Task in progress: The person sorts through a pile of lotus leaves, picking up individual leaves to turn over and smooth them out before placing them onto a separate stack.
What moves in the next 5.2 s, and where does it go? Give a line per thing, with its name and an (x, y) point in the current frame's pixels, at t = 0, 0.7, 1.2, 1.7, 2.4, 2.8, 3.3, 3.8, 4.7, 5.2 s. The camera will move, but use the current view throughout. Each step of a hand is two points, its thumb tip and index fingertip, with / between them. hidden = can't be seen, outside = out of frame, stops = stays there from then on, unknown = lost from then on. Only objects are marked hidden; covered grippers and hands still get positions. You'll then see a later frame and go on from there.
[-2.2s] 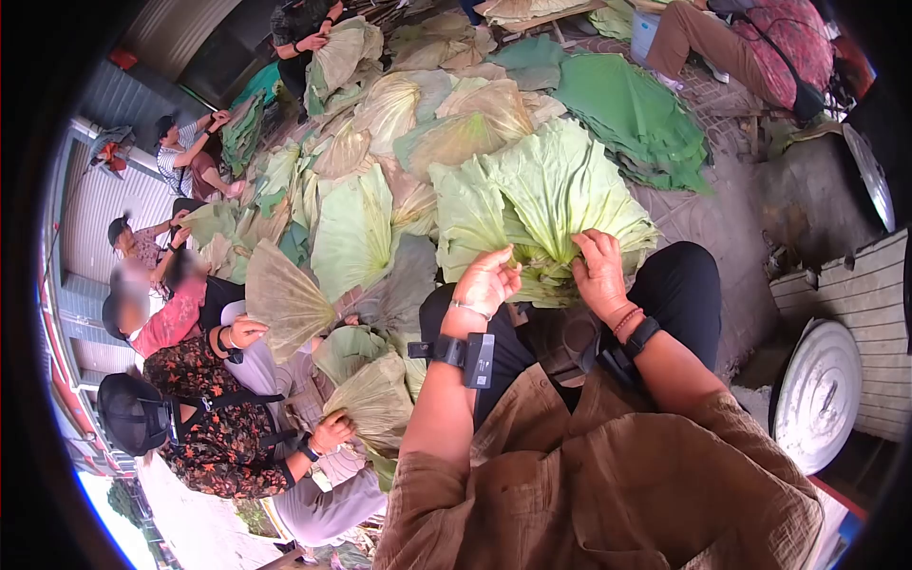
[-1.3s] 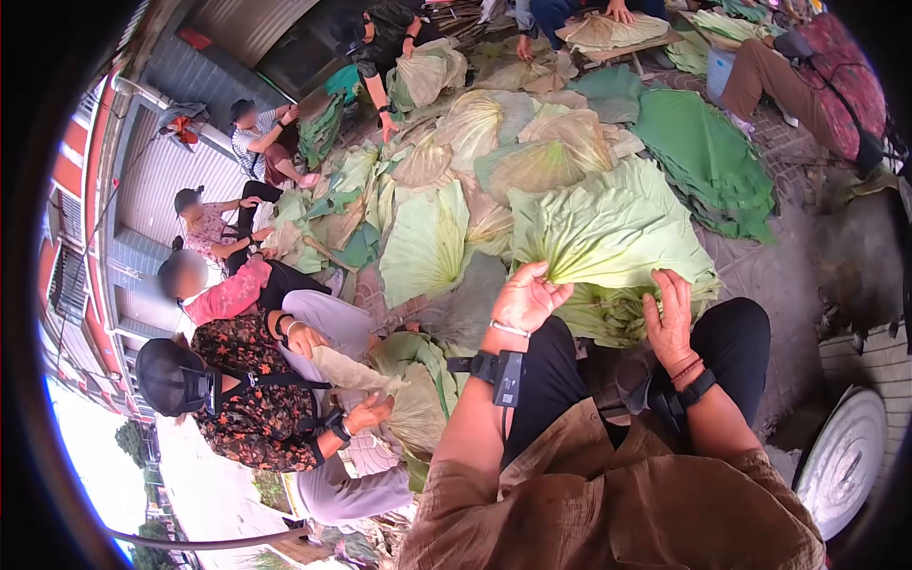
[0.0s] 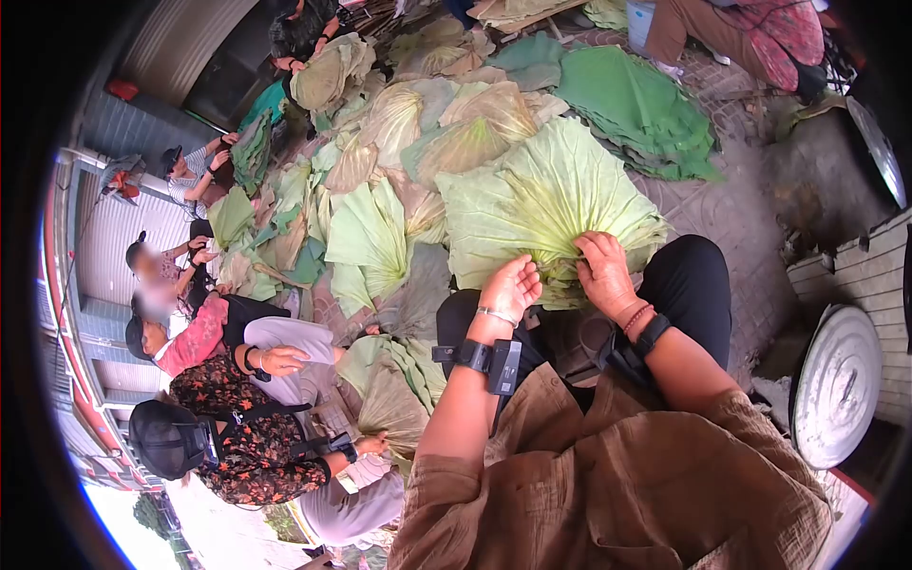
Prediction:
pale green lotus leaf: (544, 199) (551, 196) (489, 186) (366, 202) (399, 282) stops
pale green lotus leaf: hidden hidden (527, 206) (527, 206) (527, 206) (527, 206) (530, 209) (537, 204) (520, 184) (429, 181)
left hand: (523, 257)/(529, 258) (548, 231)/(556, 240) (446, 208)/(444, 203) (367, 257)/(372, 260) (519, 255)/(498, 244) (529, 260)/(511, 253) (530, 259)/(512, 254) (544, 267)/(527, 247) (456, 236)/(466, 229) (400, 250)/(413, 243)
right hand: (583, 264)/(578, 242) (573, 257)/(572, 242) (589, 245)/(590, 224) (579, 251)/(579, 229) (579, 259)/(577, 234) (577, 265)/(575, 240) unknown

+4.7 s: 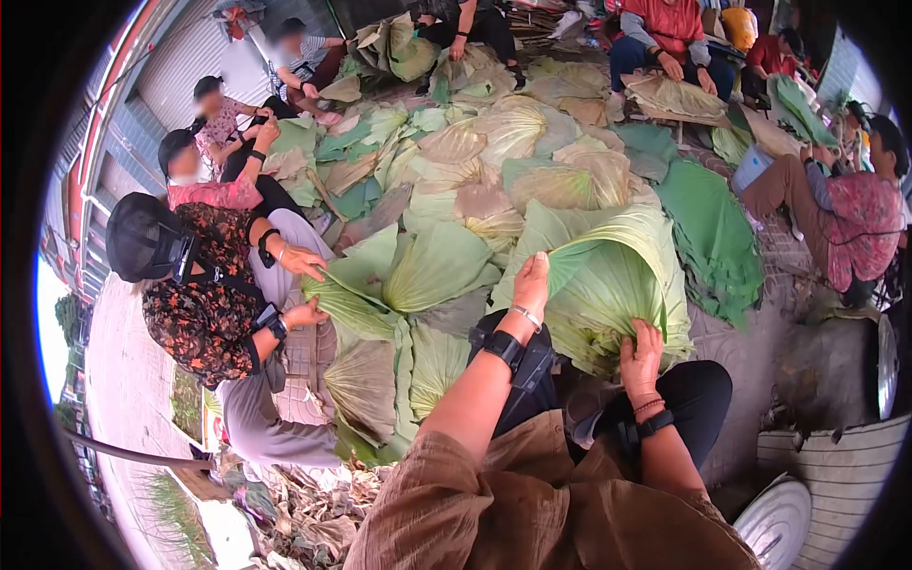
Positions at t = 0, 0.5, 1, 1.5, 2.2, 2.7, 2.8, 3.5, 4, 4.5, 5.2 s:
pale green lotus leaf: (613, 245) (542, 196) (429, 157) (452, 246) (452, 246) (452, 246) (452, 246) (452, 246) hidden hidden hidden
pale green lotus leaf: (591, 302) (591, 302) (591, 302) (591, 302) (591, 302) (683, 264) (680, 263) (488, 174) (556, 237) stops
left hand: (543, 254)/(551, 254) (488, 236)/(500, 238) (441, 198)/(434, 183) (538, 285)/(528, 272) (592, 324)/(590, 306) (622, 309)/(621, 317) (613, 304)/(612, 308) (443, 228)/(441, 232) (570, 278)/(570, 278) (592, 301)/(588, 321) (600, 302)/(601, 302)
right hand: (630, 341)/(635, 321) (628, 342)/(633, 321) (627, 339)/(631, 318) (627, 336)/(631, 314) (633, 336)/(642, 318) (633, 332)/(638, 322) (626, 333)/(632, 320) (638, 325)/(648, 307) (628, 328)/(637, 308) (617, 333)/(625, 310) (615, 333)/(624, 312)

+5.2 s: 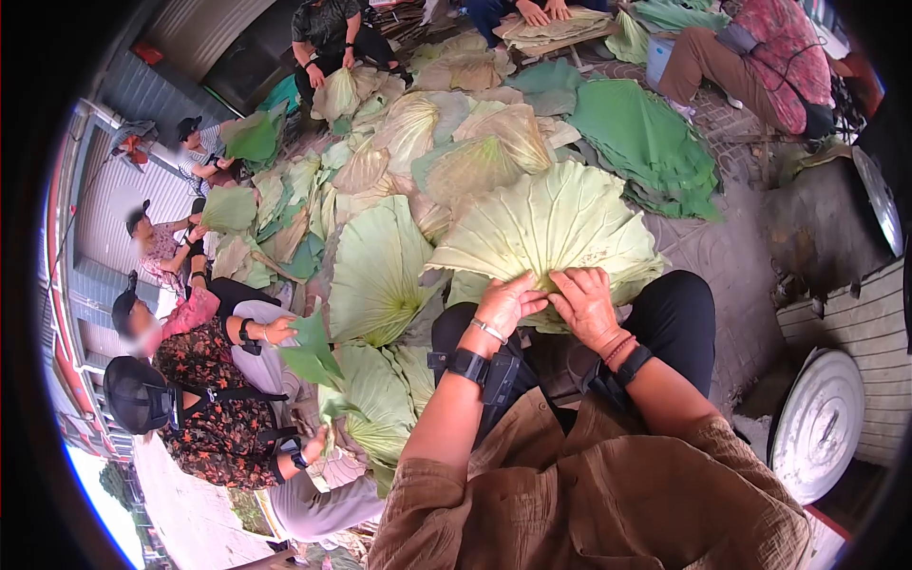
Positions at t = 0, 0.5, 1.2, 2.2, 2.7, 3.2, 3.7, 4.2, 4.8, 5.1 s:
pale lotus leaf with brown patch: (544, 225) (378, 200) (384, 275) stops
brown-edged pale lotus leaf: hidden (546, 231) (546, 231) (546, 231) (551, 220) (540, 227) (482, 203) (408, 210) (364, 223) (334, 282)
left hand: (529, 272)/(534, 270) (369, 265)/(377, 263) (531, 281)/(538, 284) (526, 274)/(538, 282) (532, 263)/(535, 266) (537, 260)/(537, 271) (478, 258)/(481, 261) (419, 266)/(425, 261) (363, 263)/(365, 264) (397, 288)/(396, 283)
right hand: (557, 298)/(556, 273) (568, 284)/(572, 258) (564, 294)/(568, 272) (565, 296)/(566, 276) (565, 298)/(561, 278) (555, 302)/(552, 292) (568, 296)/(567, 277) (566, 304)/(564, 286) stops

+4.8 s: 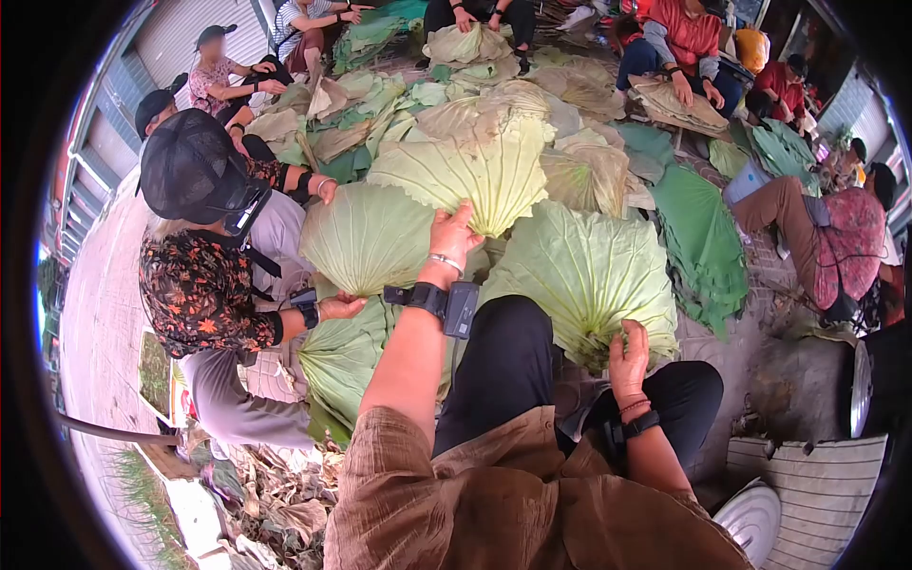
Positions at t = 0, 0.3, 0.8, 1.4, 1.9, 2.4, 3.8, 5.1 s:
brown-edged pale lotus leaf: (467, 168) (407, 202) (361, 350) stops
pale green lotus leaf: (584, 274) (584, 274) (584, 274) (584, 274) (603, 271) (609, 270) (353, 346) (353, 346)
pale green lotus leaf: hidden hidden hidden hidden hidden hidden (615, 273) (640, 287)
left hand: (467, 201)/(461, 204) (485, 242)/(481, 238) (599, 314)/(594, 315) (602, 306)/(596, 302) (597, 301)/(597, 315) (600, 306)/(600, 297) (595, 303)/(593, 296) (610, 318)/(604, 335)

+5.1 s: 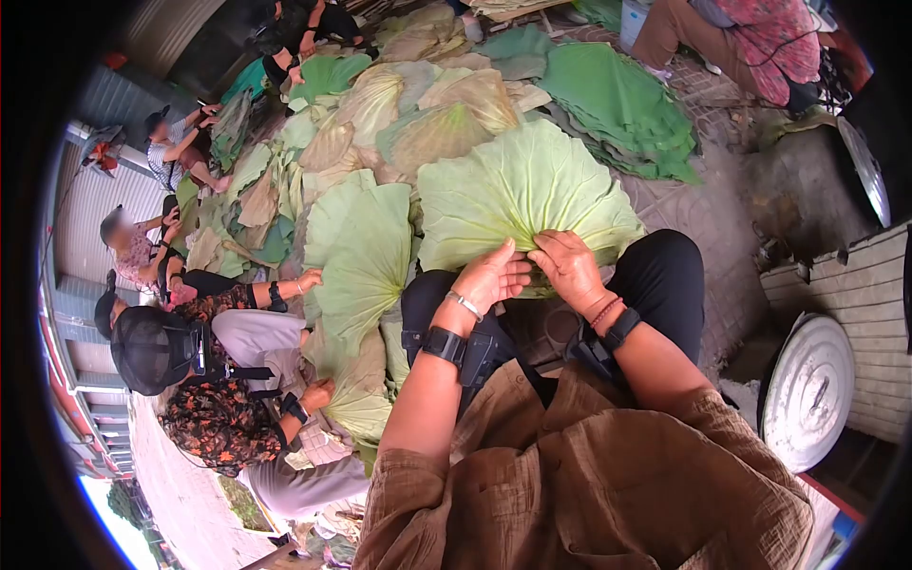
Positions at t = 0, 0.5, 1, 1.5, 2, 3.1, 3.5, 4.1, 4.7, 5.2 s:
pale green lotus leaf: (524, 197) (494, 203) (451, 199) (461, 209) (456, 205) (465, 203) (368, 176) (359, 235) stops
left hand: (514, 244)/(524, 262) (499, 238)/(496, 229) (463, 239)/(461, 226) (465, 222)/(455, 221) (469, 229)/(447, 218) (446, 229)/(430, 213) (335, 232)/(330, 224) (433, 229)/(437, 223) (504, 246)/(511, 258) (505, 245)/(510, 252)
right hand: (534, 256)/(539, 238) (540, 254)/(543, 234) (552, 244)/(554, 230) (552, 245)/(554, 230) (553, 243)/(553, 228) (555, 243)/(555, 229) (557, 242)/(557, 226) (557, 247)/(555, 228) (551, 246)/(549, 228) (553, 249)/(547, 231)

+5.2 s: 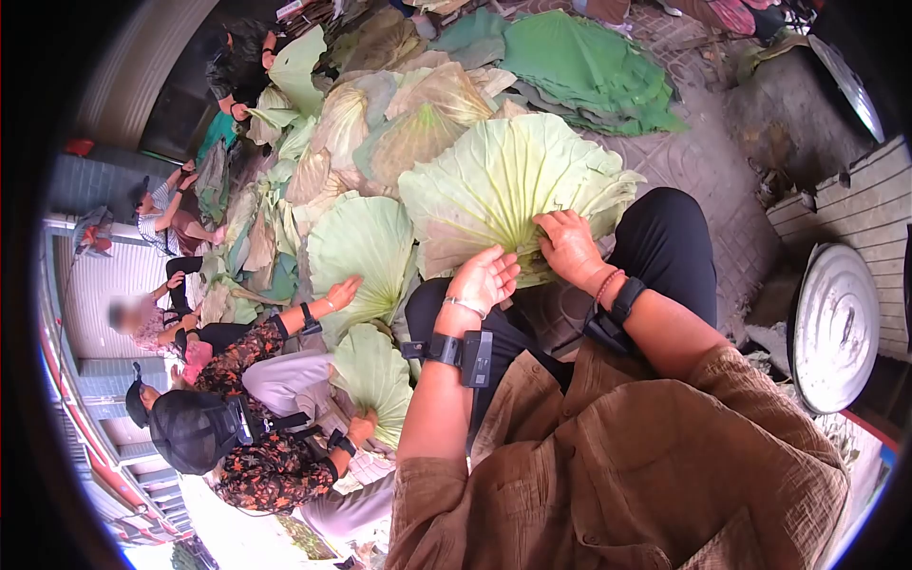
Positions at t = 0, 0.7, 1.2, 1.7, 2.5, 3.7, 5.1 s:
pale lotus leaf with brown corner: (513, 185) (513, 185) (515, 184) (512, 183) (513, 183) (313, 244) (310, 282)
left hand: (497, 247)/(504, 251) (502, 251)/(506, 252) (499, 248)/(501, 245) (499, 247)/(506, 249) (499, 236)/(496, 243) (332, 270)/(338, 274) (509, 234)/(519, 243)
right hand: (546, 240)/(536, 223) (550, 246)/(536, 223) (554, 253)/(534, 229) (550, 257)/(528, 243) (550, 260)/(524, 236) (552, 232)/(538, 208) (545, 232)/(539, 222)

